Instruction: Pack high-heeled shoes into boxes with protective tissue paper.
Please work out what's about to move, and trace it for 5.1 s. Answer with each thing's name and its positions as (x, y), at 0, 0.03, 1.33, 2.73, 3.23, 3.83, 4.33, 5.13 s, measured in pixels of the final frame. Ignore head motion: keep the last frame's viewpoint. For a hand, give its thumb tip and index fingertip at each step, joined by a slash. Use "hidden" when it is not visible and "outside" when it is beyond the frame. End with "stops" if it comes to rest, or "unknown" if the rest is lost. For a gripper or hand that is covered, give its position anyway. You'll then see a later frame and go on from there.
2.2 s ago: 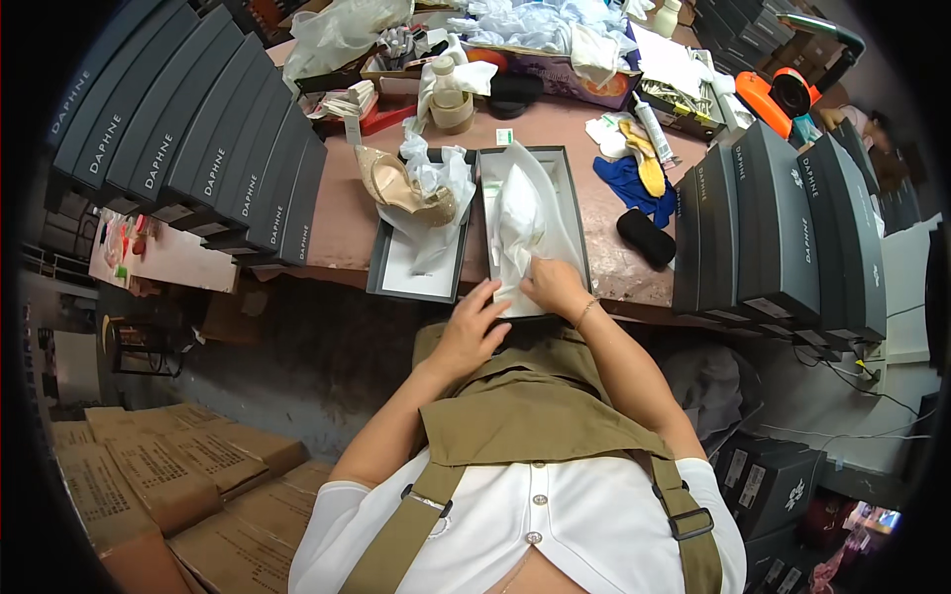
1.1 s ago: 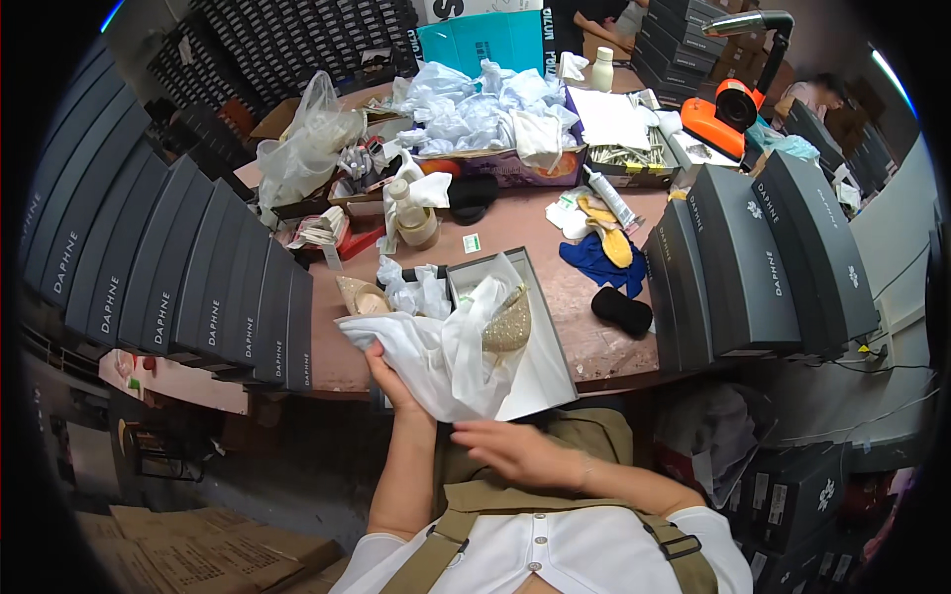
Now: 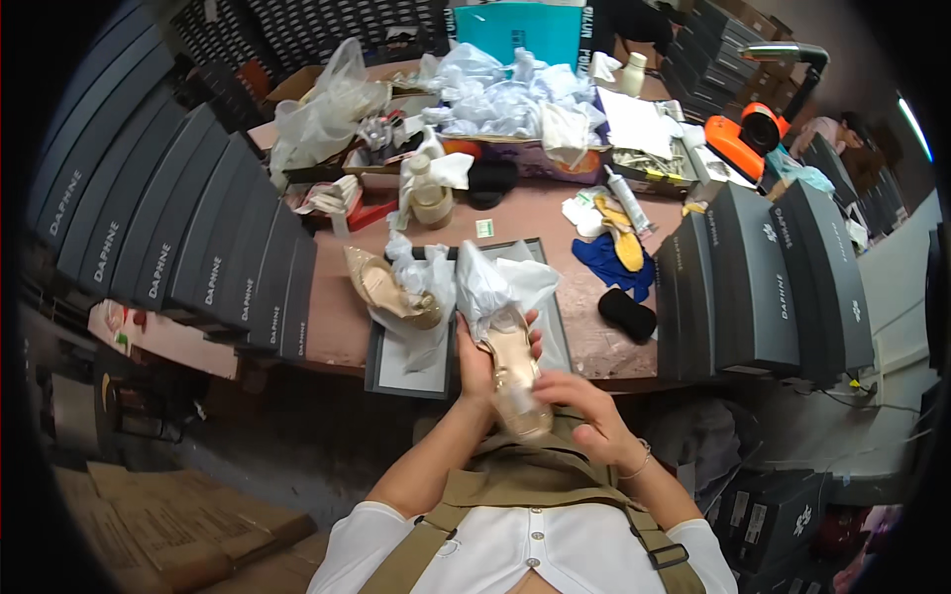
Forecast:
beige rhinestone high-heeled shoe: (510, 359) (505, 364) (518, 427) (576, 382) (519, 371) (466, 426) (479, 437) (505, 332)
white tissue paper sheet: (484, 285) (486, 286) (651, 390) hidden hidden hidden hidden hidden
left hand: (464, 314)/(528, 313) (462, 317)/(525, 317) (530, 385)/(562, 426) (544, 366)/(585, 360) (486, 376)/(515, 348) (475, 413)/(499, 439) (486, 440)/(499, 436) (388, 314)/(396, 309)
right hand: (557, 437)/(544, 396) (550, 424)/(538, 388) (705, 422)/(700, 416) (564, 420)/(568, 371) (473, 347)/(490, 335) (519, 396)/(514, 340) (529, 409)/(514, 370) (520, 400)/(525, 363)

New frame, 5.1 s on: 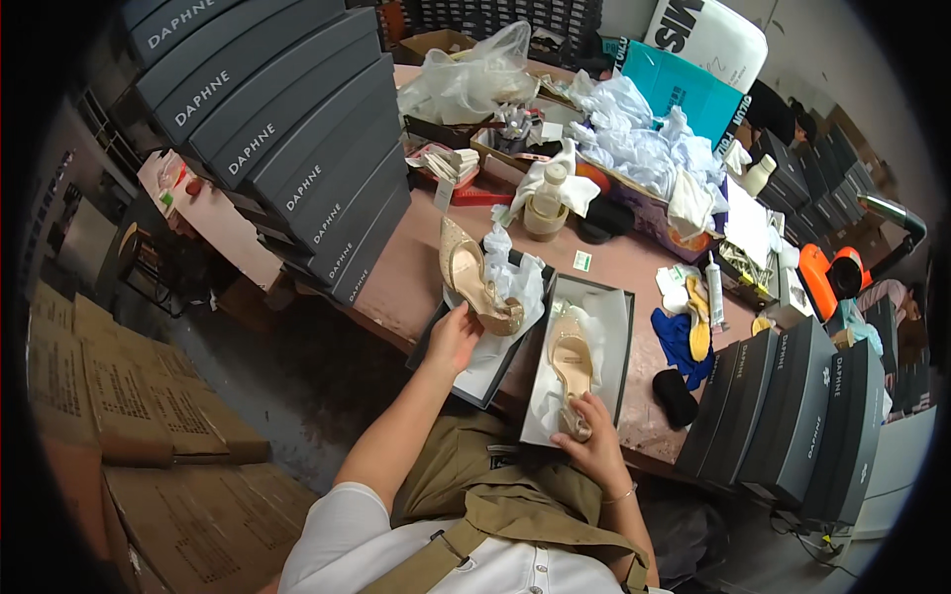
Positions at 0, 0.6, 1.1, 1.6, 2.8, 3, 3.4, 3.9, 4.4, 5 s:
beige rhinestone high-heeled shoe: (571, 368) (572, 363) (572, 363) (572, 363) (569, 367) (562, 362) (613, 368) (578, 439) (603, 397) (610, 360)
beige rhinestone high-heeled shoe: (474, 282) (490, 364) (527, 459) (533, 438) (481, 323) (481, 321) (523, 334) (537, 411) (553, 375) (520, 321)
left hand: (463, 300)/(471, 298) (478, 382)/(492, 377) (498, 470)/(509, 459) (507, 452)/(519, 433) (454, 368)/(454, 334) (473, 342)/(497, 325) (517, 344)/(533, 334) (519, 387)/(546, 393) (530, 361)/(556, 365) (498, 335)/(513, 316)
right hand: (558, 439)/(577, 405) (590, 423)/(623, 371) (582, 470)/(595, 417) (593, 442)/(615, 402) (584, 397)/(572, 381) (578, 394)/(564, 378) (622, 380)/(613, 364) (613, 405)/(576, 398) (616, 389)/(599, 372) (604, 409)/(599, 390)

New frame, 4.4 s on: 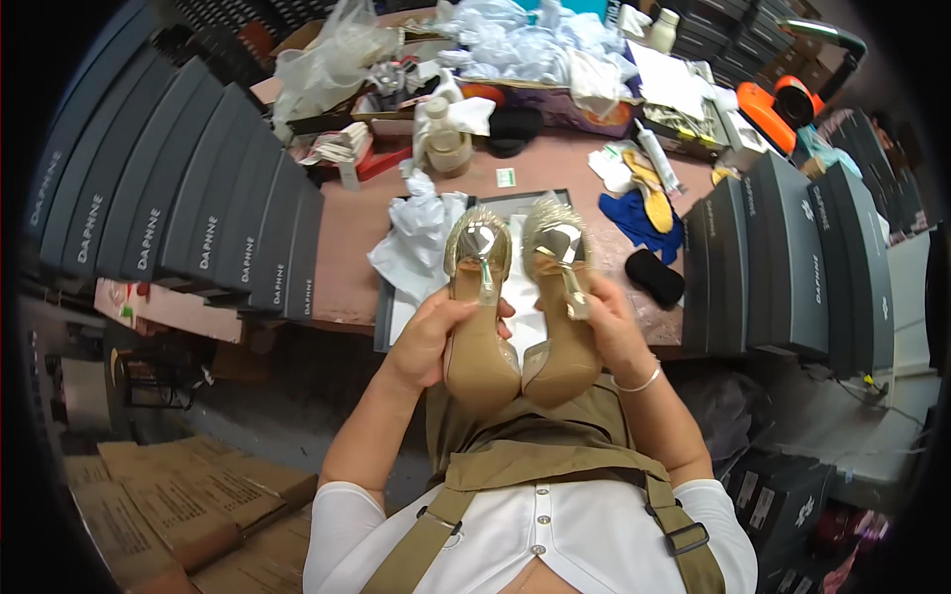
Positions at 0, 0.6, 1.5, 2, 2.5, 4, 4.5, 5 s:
beige rhinestone high-heeled shoe: (562, 309) (571, 262) (594, 255) stops
beige rhinestone high-heeled shoe: (480, 312) (440, 267) (420, 259) stops
white tissue paper sheet: (421, 198) (421, 198) (409, 199) (499, 275) (595, 300) (521, 294) (524, 270) (442, 286)
white tissue paper sheet: hidden hidden hidden (503, 269) (603, 296) (553, 340) (558, 328) (670, 217)
left hand: (467, 302)/(499, 294) (441, 286)/(449, 261) (401, 226)/(381, 218) (491, 270)/(479, 239) (505, 388)/(504, 363) (514, 313)/(509, 298) (483, 298)/(496, 305) (386, 292)/(394, 278)
right hand: (570, 296)/(547, 285) (575, 319)/(561, 302) (553, 286)/(542, 258) (526, 235)/(530, 207) (682, 181)/(668, 177) (563, 300)/(559, 300) (584, 270)/(575, 278) (668, 163)/(676, 147)

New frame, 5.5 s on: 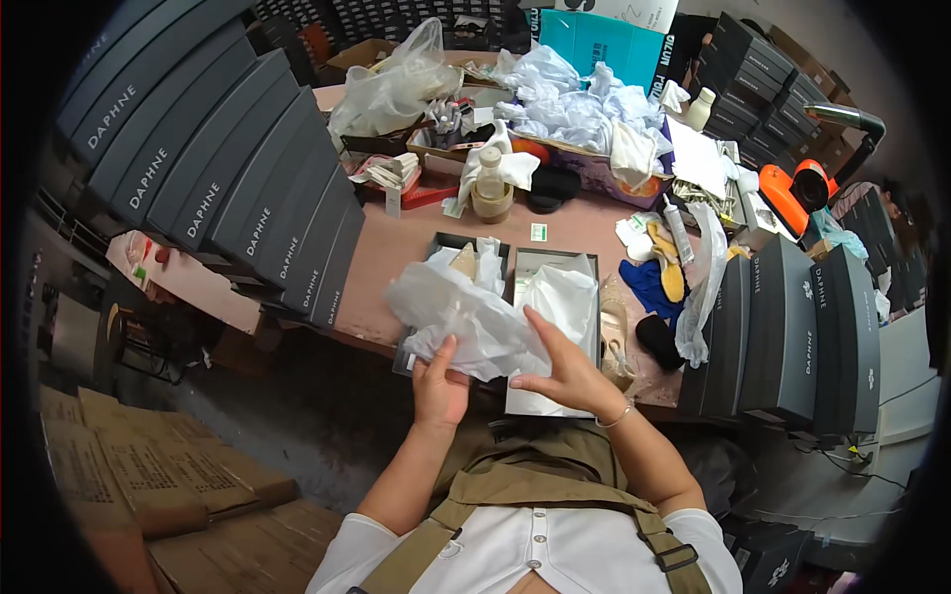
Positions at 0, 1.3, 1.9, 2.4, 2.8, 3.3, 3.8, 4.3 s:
beige rhinestone high-heeled shoe: (465, 263) (465, 263) (465, 263) (465, 263) (465, 263) (443, 308) (516, 482) (528, 488)
white tissue paper sheet: (467, 321) (535, 386) (525, 389) (470, 392) (493, 396) (562, 324) (475, 373) (506, 365)
left hand: (449, 339)/(444, 320) (412, 358)/(414, 343) (414, 359)/(415, 347) (371, 343)/(389, 313) (413, 356)/(430, 316) (433, 320)/(430, 298) (522, 423)/(543, 431) (524, 414)/(531, 394)
right hand: (522, 368)/(533, 311) (669, 379)/(668, 364) (671, 412)/(665, 401) (587, 443)/(587, 437) (549, 408)/(558, 353) (600, 348)/(598, 323) (541, 422)/(535, 397) (562, 432)/(559, 415)

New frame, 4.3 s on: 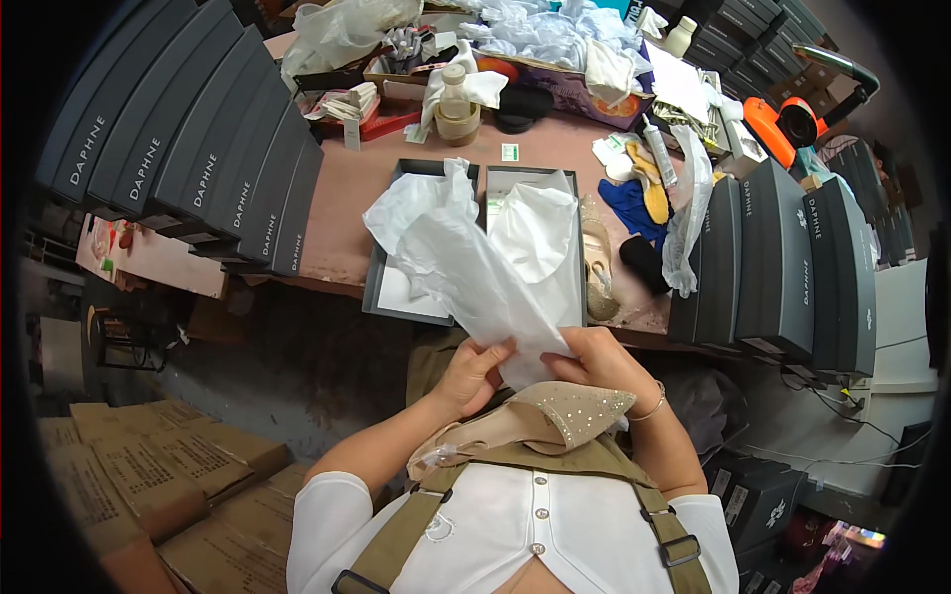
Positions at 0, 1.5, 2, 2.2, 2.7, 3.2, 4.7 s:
beige rhinestone high-heeled shoe: (520, 425) (483, 376) (465, 365) (478, 363) (489, 363) (494, 364) (501, 349)
white tissue paper sheet: (483, 290) (448, 344) (475, 342) (498, 349) (507, 346) (516, 351) (494, 283)
left hand: (508, 343)/(513, 320) (475, 358)/(484, 335) (490, 324)/(496, 284) (477, 340)/(484, 290) (489, 354)/(494, 306) (492, 360)/(492, 316) (485, 327)/(471, 275)
right hand: (552, 360)/(547, 341) (581, 344)/(562, 310) (532, 336)/(517, 325) (525, 349)/(520, 340) (563, 309)/(565, 276) (574, 321)/(581, 318) (516, 316)/(517, 265)

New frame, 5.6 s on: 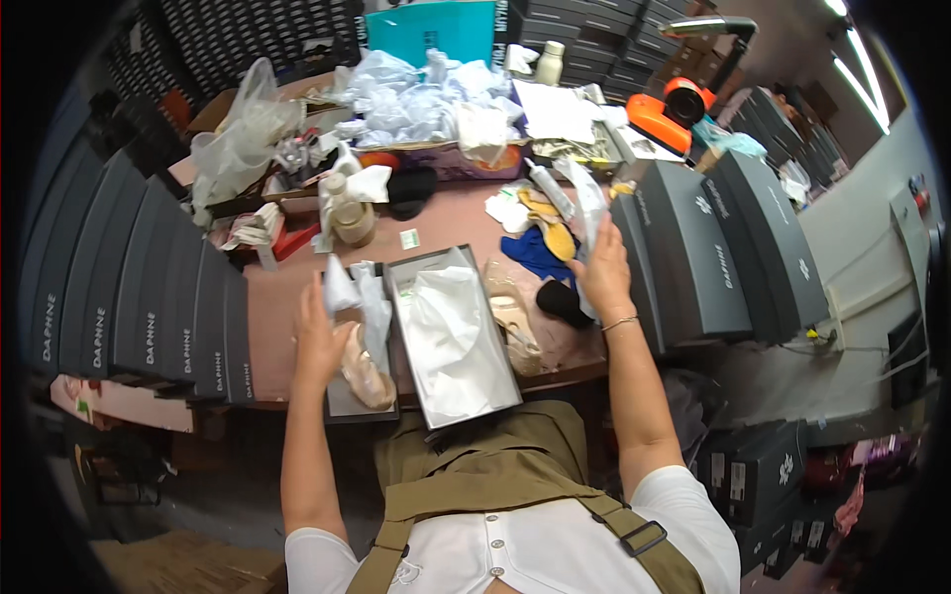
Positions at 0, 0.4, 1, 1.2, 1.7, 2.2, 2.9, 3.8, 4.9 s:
beige rhinestone high-heeled shoe: (511, 316) (511, 316) (511, 316) (511, 316) (511, 316) (511, 316) (511, 316) (511, 316) (409, 431)
white tissue paper sheet: (588, 215) (492, 354) (477, 401) (458, 396) (472, 400) (468, 398) (460, 417) (440, 406) (452, 328)
left hand: (351, 320)/(324, 274) (466, 390)/(477, 339) (370, 415)/(369, 407) (368, 406)/(366, 400) (361, 405)/(364, 398) (359, 408)/(360, 395) (346, 410)/(351, 396) (310, 376)/(329, 343) (424, 416)/(440, 401)
right hand: (575, 262)/(604, 219) (528, 365)/(504, 355) (576, 355)/(577, 343) (558, 369)/(563, 341) (583, 354)/(583, 349) (590, 361)/(591, 354) (586, 378)/(576, 361) (488, 402)/(488, 389) (541, 350)/(532, 331)

